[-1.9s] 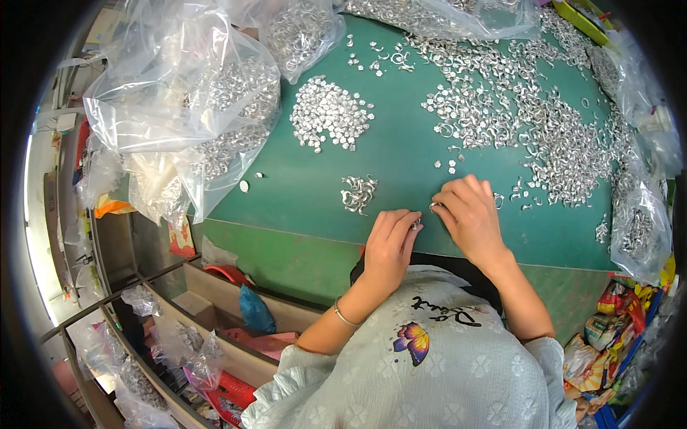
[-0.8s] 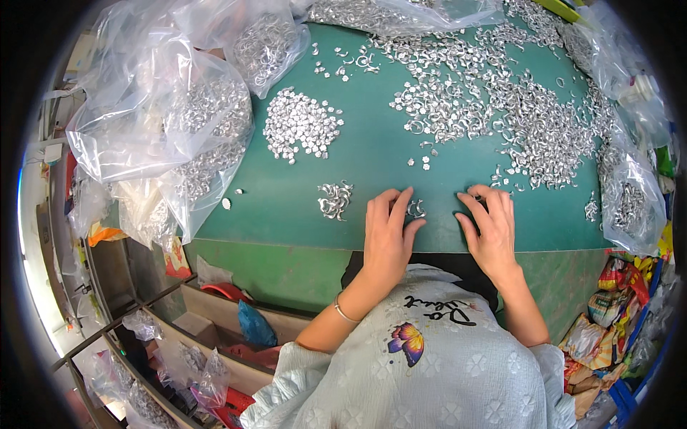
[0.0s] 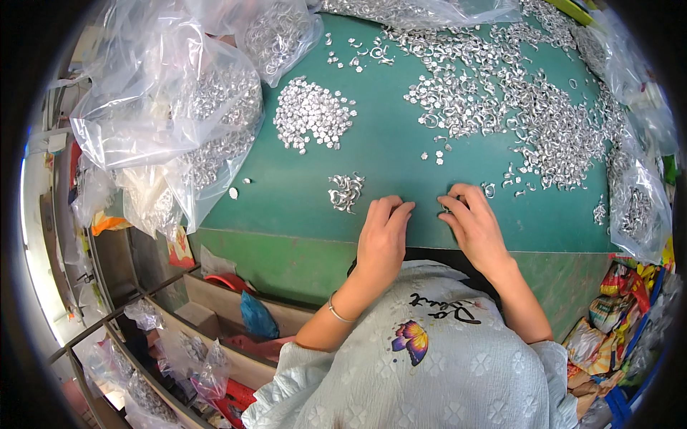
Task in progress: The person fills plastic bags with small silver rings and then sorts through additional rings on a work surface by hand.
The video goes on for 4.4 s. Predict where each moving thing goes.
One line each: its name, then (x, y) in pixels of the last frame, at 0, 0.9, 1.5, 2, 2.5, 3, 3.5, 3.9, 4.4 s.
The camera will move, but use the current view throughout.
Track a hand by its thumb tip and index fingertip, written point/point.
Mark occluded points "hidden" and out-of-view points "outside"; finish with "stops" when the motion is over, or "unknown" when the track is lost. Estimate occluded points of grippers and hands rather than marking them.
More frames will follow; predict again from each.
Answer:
small bunch of curved silver pieces: (400, 200) (379, 185) stops
silver ring: (488, 190) (488, 190) (473, 182) (457, 167) (442, 155) stops
small bunch of silver ring pieces: (444, 207) (484, 209) (508, 210) (552, 218) (557, 219) hidden hidden hidden hidden
large heap of silver rings: (528, 113) (528, 113) (528, 113) (528, 113) (528, 113) (539, 113) (540, 114) (530, 102) (521, 101)
left hand: (405, 219)/(410, 204) (488, 226)/(498, 215) (467, 187)/(477, 168) (494, 166)/(499, 162) (539, 220)/(550, 206) (525, 169)/(540, 162) (519, 148)/(535, 133) (485, 87)/(498, 66) (456, 143)/(472, 131)
right hand: (443, 219)/(443, 200) (506, 211)/(514, 199) (505, 216)/(515, 209) (549, 220)/(557, 216) (549, 224)/(560, 215) (571, 210)/(579, 210) (523, 185)/(546, 158) (532, 151)/(542, 126) (529, 197)/(530, 181)

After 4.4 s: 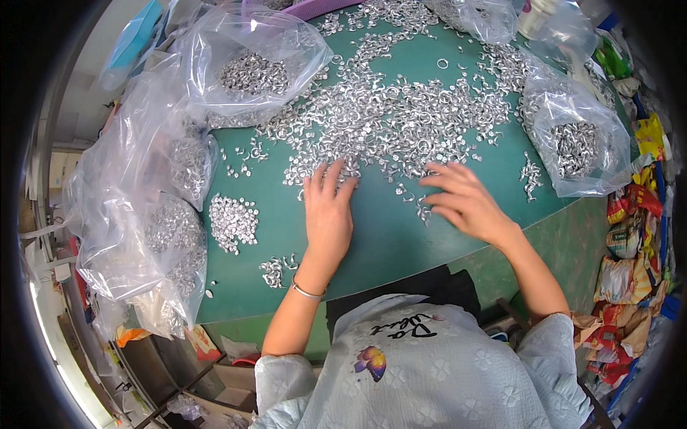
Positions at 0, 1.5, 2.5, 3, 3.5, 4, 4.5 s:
left hand: (345, 196)/(354, 178) (393, 228)/(397, 212) (389, 246)/(395, 236) (454, 236)/(459, 218) (402, 233)/(401, 211) (384, 234)/(386, 208) (388, 242)/(377, 222)
right hand: (439, 205)/(431, 191) (420, 179)/(421, 169) (452, 211)/(450, 204) (474, 215)/(474, 197) (495, 192)/(500, 185) (430, 229)/(432, 224) (410, 220)/(408, 210)

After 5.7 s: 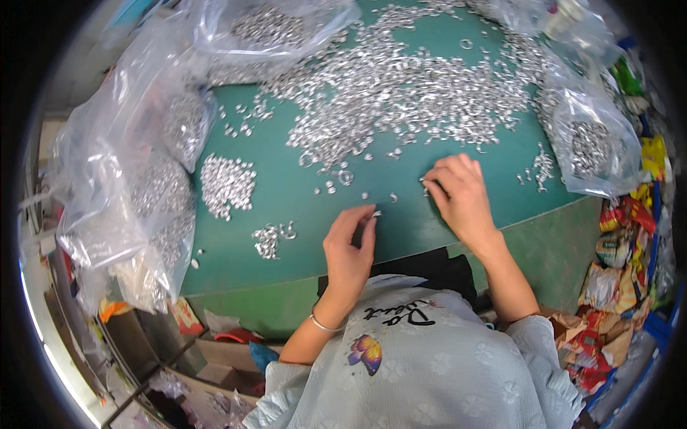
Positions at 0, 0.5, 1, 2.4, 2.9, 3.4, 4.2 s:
left hand: (374, 221)/(373, 207) (423, 211)/(433, 198) (303, 234)/(307, 218) (344, 193)/(338, 173) (342, 197)/(341, 186) (373, 210)/(373, 194) (376, 197)/(369, 172)
right hand: (438, 183)/(441, 180) (473, 149)/(489, 122) (439, 177)/(439, 148) (405, 182)/(401, 164) (401, 182)/(395, 161) (389, 221)/(386, 203) (620, 180)/(624, 178)

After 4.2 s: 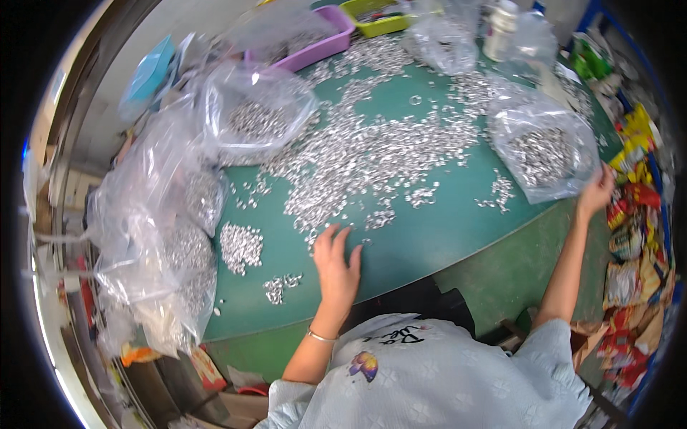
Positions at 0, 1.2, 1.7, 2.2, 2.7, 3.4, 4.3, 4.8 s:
left hand: (362, 247)/(351, 227) (372, 246)/(369, 227) (366, 256)/(362, 240) (375, 251)/(370, 232) (351, 256)/(347, 242) (392, 246)/(392, 227) (398, 223)/(395, 210) (392, 242)/(390, 230)
right hand: (599, 170)/(603, 166) (413, 228)/(410, 218) (411, 237)/(409, 228) (413, 232)/(413, 221) (455, 220)/(456, 211) (463, 204)/(464, 197) (425, 210)/(425, 202) (421, 230)/(415, 212)

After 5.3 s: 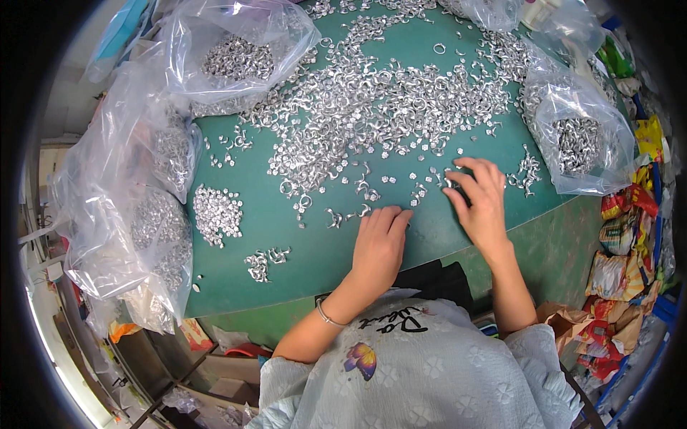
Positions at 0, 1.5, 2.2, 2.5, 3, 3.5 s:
left hand: (403, 227)/(410, 213) (375, 235)/(374, 218) (357, 196)/(355, 184) (353, 196)/(352, 182) (351, 220)/(348, 214) (341, 249)/(334, 241)
right hand: (448, 192)/(450, 171) (385, 181)/(372, 162) (394, 170)/(392, 164) (387, 175)/(387, 168) (385, 213)/(389, 209) (350, 248)/(341, 232)

